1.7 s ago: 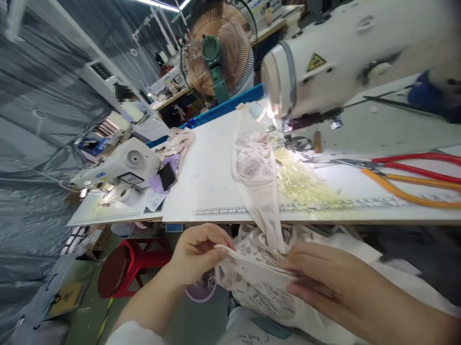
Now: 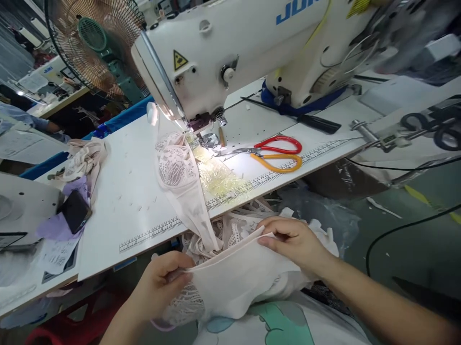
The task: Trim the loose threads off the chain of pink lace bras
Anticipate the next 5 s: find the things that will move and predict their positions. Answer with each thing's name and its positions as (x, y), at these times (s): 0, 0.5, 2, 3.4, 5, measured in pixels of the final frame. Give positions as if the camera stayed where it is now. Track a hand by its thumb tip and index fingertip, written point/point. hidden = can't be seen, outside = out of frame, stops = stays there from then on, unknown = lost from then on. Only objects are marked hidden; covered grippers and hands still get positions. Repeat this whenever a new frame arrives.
pink lace bra: (230, 278) (239, 287) (223, 303) (238, 271) outside
left hand: (188, 271)/(194, 274) (183, 289)/(194, 291) (216, 269)/(222, 272) (208, 249)/(213, 253) (220, 329)/(223, 319)
right hand: (257, 237)/(263, 243) (271, 254)/(267, 242) (252, 267)/(249, 275) (288, 249)/(283, 242) unknown

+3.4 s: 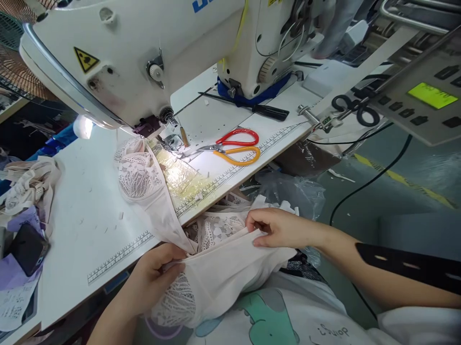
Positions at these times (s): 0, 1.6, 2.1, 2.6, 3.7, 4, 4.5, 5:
red and orange handled scissors: (228, 148) (228, 148) (228, 148) (228, 148) (228, 148) (225, 149) (242, 180) (273, 215)
pink lace bra: (212, 276) outside (225, 285) (213, 286) (244, 268) (240, 265) (220, 280) (217, 287)
left hand: (181, 261)/(187, 263) outside/(191, 340) (183, 272)/(187, 269) (183, 260)/(190, 258) (250, 235)/(245, 239) (247, 228)/(233, 236) (218, 233)/(207, 243) (215, 240)/(206, 244)

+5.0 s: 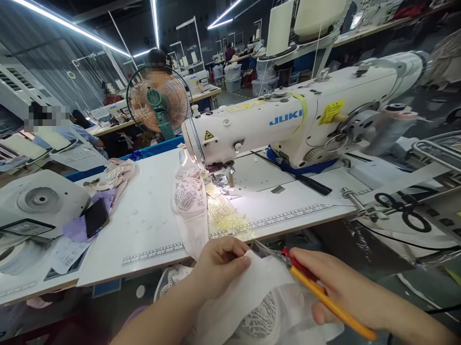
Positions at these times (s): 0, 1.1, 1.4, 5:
red and orange handled scissors: (306, 275) (307, 285) (329, 269) hidden
pink lace bra: (249, 299) (249, 303) (255, 307) outside
left hand: (256, 260)/(243, 264) (256, 260)/(245, 265) (257, 266)/(249, 272) (130, 339)/outside
right hand: (297, 314)/(312, 283) (290, 294)/(313, 287) (296, 283)/(291, 247) unknown

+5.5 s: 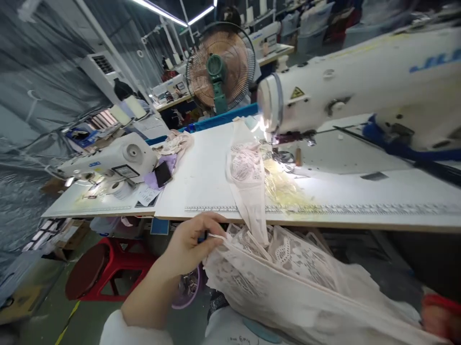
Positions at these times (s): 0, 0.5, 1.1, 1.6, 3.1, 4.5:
red and orange handled scissors: hidden hidden (295, 231) (288, 237) (282, 236) (329, 195)
pink lace bra: (285, 287) (258, 265) (245, 255) (243, 252) (239, 254) (286, 250)
left hand: (220, 239)/(219, 238) (255, 231)/(265, 198) (252, 219)/(245, 213) (247, 223)/(240, 225) (247, 224)/(238, 217) (227, 218)/(233, 217)

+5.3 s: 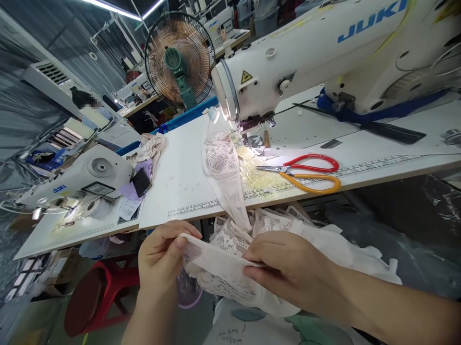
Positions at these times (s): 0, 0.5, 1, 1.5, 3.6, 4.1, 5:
pink lace bra: (227, 271) (241, 262) (248, 244) (251, 239) (259, 317) (250, 258) (263, 253)
left hand: (186, 238)/(188, 237) (210, 222)/(209, 225) (210, 211)/(209, 214) (207, 209)/(206, 212) (157, 280)/(158, 282) (203, 217)/(202, 223) (243, 231)/(246, 235)
right hand: (247, 265)/(252, 274) (252, 244)/(263, 254) (292, 233)/(283, 239) (323, 230)/(315, 230) (408, 305)/(407, 293) (311, 235)/(315, 228) (307, 231)/(304, 228)

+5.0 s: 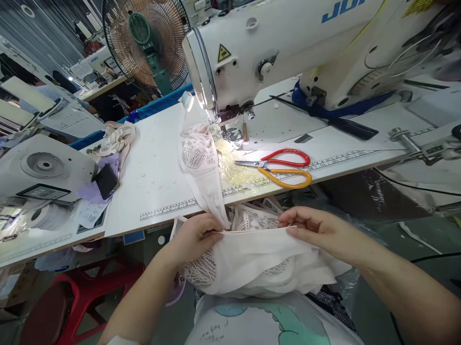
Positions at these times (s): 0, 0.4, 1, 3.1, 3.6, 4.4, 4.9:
red and orange handled scissors: (276, 167) (276, 167) (276, 167) (276, 167) (267, 167) (266, 120) (267, 119)
pink lace bra: (241, 257) (231, 251) (229, 244) (134, 229) (195, 181) (191, 174) (191, 176)
left hand: (221, 234)/(225, 239) (213, 230)/(215, 235) (206, 226)/(209, 235) (53, 205)/(61, 187) (186, 170)/(188, 159) (262, 184)/(260, 163) (268, 175)/(259, 157)
right hand: (283, 230)/(279, 225) (279, 226)/(272, 224) (282, 214)/(279, 211) (239, 215)/(242, 226) (283, 172)/(273, 170) (274, 123)/(276, 118) (293, 139)/(291, 137)

